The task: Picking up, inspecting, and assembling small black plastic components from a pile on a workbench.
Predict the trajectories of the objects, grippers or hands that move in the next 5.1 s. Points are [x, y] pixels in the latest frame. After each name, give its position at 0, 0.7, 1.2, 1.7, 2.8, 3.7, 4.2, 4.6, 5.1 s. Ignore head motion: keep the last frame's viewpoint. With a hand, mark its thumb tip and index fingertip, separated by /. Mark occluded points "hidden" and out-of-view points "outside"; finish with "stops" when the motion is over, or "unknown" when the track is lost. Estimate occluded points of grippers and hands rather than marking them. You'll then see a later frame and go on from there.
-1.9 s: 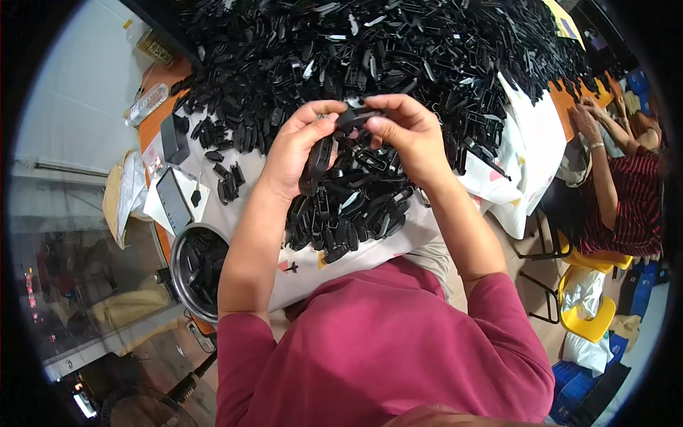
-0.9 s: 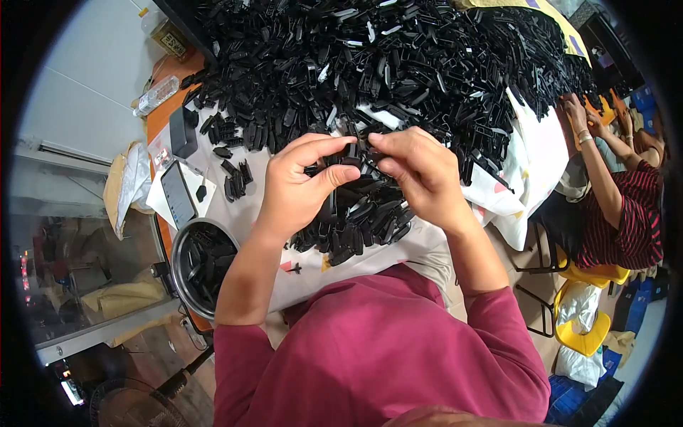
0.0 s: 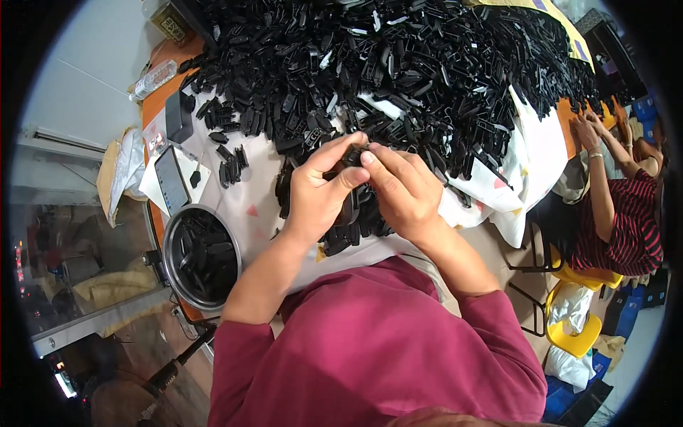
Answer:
black plastic clip half: hidden hidden [348, 97] [406, 107] [370, 143] [270, 159] hidden hidden hidden
black plastic clip half: hidden hidden hidden hidden [354, 142] [270, 159] hidden hidden hidden
black plastic clip half: hidden hidden hidden hidden hidden hidden [398, 93] [389, 124] [386, 132]
left hand: [366, 168]/[359, 136] [207, 222]/[185, 210] [303, 116]/[303, 109] [356, 117]/[340, 112] [358, 157]/[349, 130] [274, 133]/[276, 129] [318, 110]/[311, 109] [325, 121]/[327, 112] [347, 137]/[343, 116]
right hand: [369, 170]/[371, 151] [384, 99]/[373, 90] [351, 98]/[356, 92] [407, 113]/[413, 105] [390, 155]/[380, 131] [364, 116]/[371, 112] [392, 94]/[404, 92] [386, 129]/[392, 128] [387, 144]/[387, 123]

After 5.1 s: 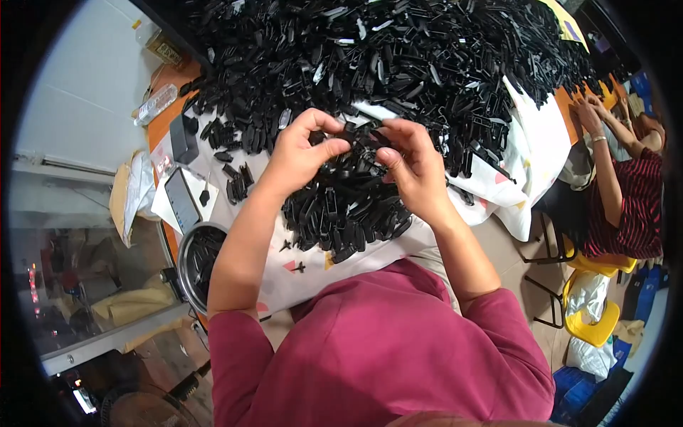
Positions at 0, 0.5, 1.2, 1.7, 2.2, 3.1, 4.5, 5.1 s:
black plastic clip half: [380, 139] [363, 155] hidden hidden hidden hidden hidden hidden
black plastic clip half: [344, 136] [347, 155] hidden hidden hidden hidden hidden hidden
black plastic clip half: hidden hidden hidden hidden [339, 143] [362, 174] hidden hidden
black plastic clip half: hidden hidden hidden [369, 109] [364, 140] [370, 173] hidden hidden
left hand: [343, 147]/[337, 127] [347, 160]/[345, 140] [316, 122]/[315, 129] [332, 120]/[327, 121] [337, 152]/[335, 129] [362, 181]/[355, 157] [267, 190]/[254, 178] [322, 161]/[318, 136]
right hand: [382, 150]/[380, 130] [382, 165]/[364, 143] [378, 122]/[384, 115] [354, 116]/[370, 114] [365, 152]/[367, 126] [360, 185]/[362, 161] [337, 132]/[345, 122] [358, 152]/[350, 129]

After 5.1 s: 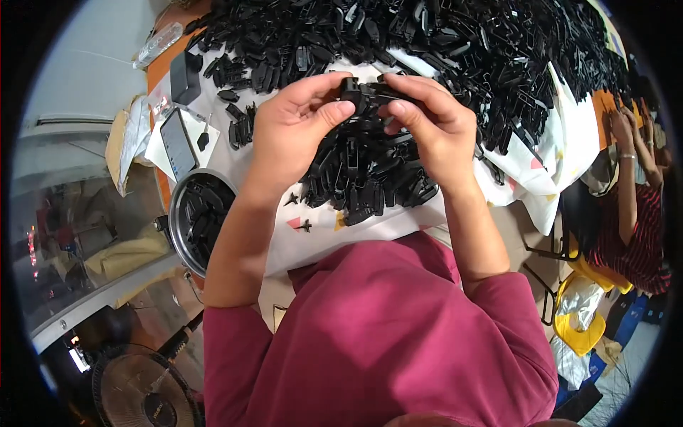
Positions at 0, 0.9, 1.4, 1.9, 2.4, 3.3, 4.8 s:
black plastic clip half: [349, 91] [364, 183] [362, 162] hidden hidden hidden hidden
black plastic clip half: [382, 94] [381, 181] [367, 162] hidden hidden hidden hidden
black plastic clip half: hidden hidden hidden [424, 80] [386, 134] [368, 158] hidden
black plastic clip half: hidden hidden hidden hidden [365, 139] [356, 156] hidden
left hand: [349, 105]/[346, 77] [361, 195]/[360, 168] [338, 153]/[344, 140] [367, 99]/[355, 87] [377, 163]/[362, 131] [366, 171]/[356, 143] [342, 110]/[336, 105]
right hand: [394, 101]/[387, 74] [402, 195]/[388, 180] [372, 170]/[377, 150] [421, 90]/[418, 58] [390, 150]/[391, 111] [390, 174]/[371, 151] [400, 88]/[403, 88]

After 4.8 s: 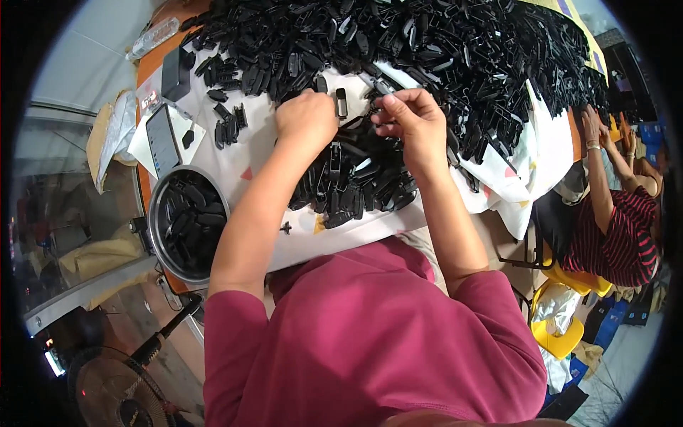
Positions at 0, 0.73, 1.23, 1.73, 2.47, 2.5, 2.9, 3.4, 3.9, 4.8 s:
black plastic clip half: [382, 89] [363, 96] [421, 99] [387, 117] [373, 131] [373, 133] [383, 152] [373, 159] [352, 168] hidden
black plastic clip half: hidden hidden hidden [363, 122] [360, 130] [360, 132] [368, 153] [359, 156] [343, 165] hidden
left hand: [327, 118]/[322, 113] [345, 108]/[338, 100] [347, 132]/[349, 120] [359, 134]/[361, 110] [368, 140]/[360, 116] [370, 143]/[362, 118] [369, 165]/[356, 140] [364, 174]/[349, 146] [328, 175]/[324, 154] [310, 104]/[302, 95]
right hand: [386, 98]/[389, 99] [369, 105]/[368, 87] [426, 110]/[427, 94] [397, 131]/[393, 105] [386, 152]/[378, 131] [387, 152]/[379, 132] [406, 162]/[395, 145] [387, 176]/[378, 153] [349, 186]/[353, 164] [382, 107]/[388, 100]

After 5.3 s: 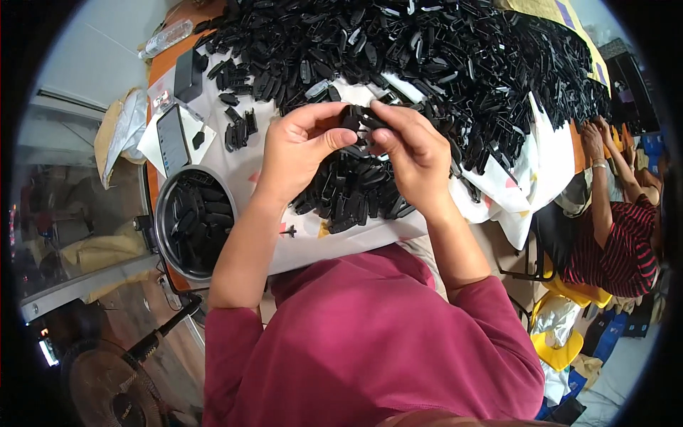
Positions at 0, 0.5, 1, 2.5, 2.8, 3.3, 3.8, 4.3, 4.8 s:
black plastic clip half: [372, 121] [370, 134] [358, 140] hidden hidden hidden hidden hidden hidden
black plastic clip half: [350, 118] [357, 133] [353, 140] hidden hidden hidden hidden hidden hidden
black plastic clip half: hidden hidden hidden [414, 88] [409, 98] [384, 104] [395, 116] [395, 124] [381, 128]
black plastic clip half: hidden hidden hidden hidden hidden hidden [368, 114] [374, 121] [373, 128]
left hand: [353, 134]/[348, 106] [350, 145]/[346, 117] [340, 138]/[349, 121] [342, 121]/[351, 112] [334, 106]/[345, 99] [371, 96]/[372, 99] [374, 136]/[362, 111] [384, 142]/[371, 116] [384, 138]/[378, 116]
right hand: [382, 129]/[376, 103] [396, 146]/[379, 121] [364, 151]/[365, 135] [407, 94]/[414, 88] [405, 112]/[412, 94] [385, 119]/[388, 98] [393, 129]/[393, 102] [414, 138]/[404, 110] [389, 149]/[394, 123]

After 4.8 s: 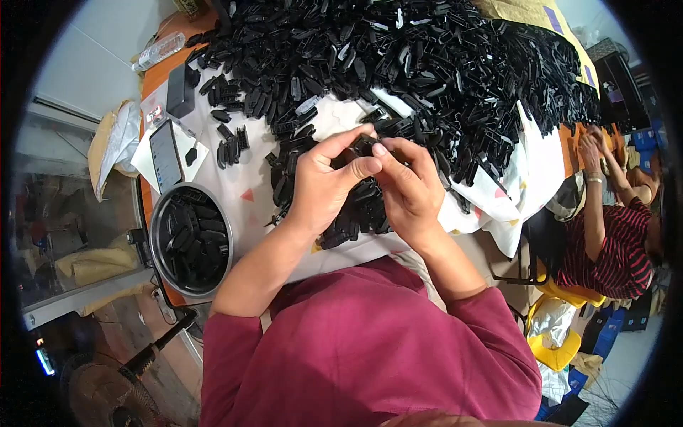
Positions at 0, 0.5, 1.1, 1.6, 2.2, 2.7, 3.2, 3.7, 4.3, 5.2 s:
black plastic clip half: [370, 145] [265, 134] hidden hidden hidden hidden hidden hidden hidden hidden
black plastic clip half: [363, 145] [265, 134] hidden hidden hidden hidden hidden hidden hidden hidden
black plastic clip half: hidden hidden hidden [330, 122] [294, 139] [333, 136] [345, 155] hidden hidden hidden
black plastic clip half: hidden hidden [346, 134] [360, 126] [330, 111] [350, 136] [352, 157] hidden hidden hidden
black plastic clip half: hidden hidden hidden hidden hidden hidden hidden hidden [370, 121] [350, 140]
left hand: [373, 155]/[367, 133] [261, 106]/[264, 108] [299, 117]/[292, 113] [318, 116]/[322, 118] [300, 146]/[293, 132] [339, 149]/[326, 128] [329, 154]/[333, 137] [206, 205]/[192, 193] [301, 126]/[293, 125] [336, 151]/[328, 130]
right hand: [379, 166]/[383, 141] [351, 147]/[350, 137] [348, 143]/[355, 134] [364, 115]/[355, 108] [324, 125]/[330, 108] [359, 148]/[353, 120] [342, 172]/[342, 146] [352, 149]/[349, 139] [366, 129]/[372, 119] [367, 151]/[358, 128]

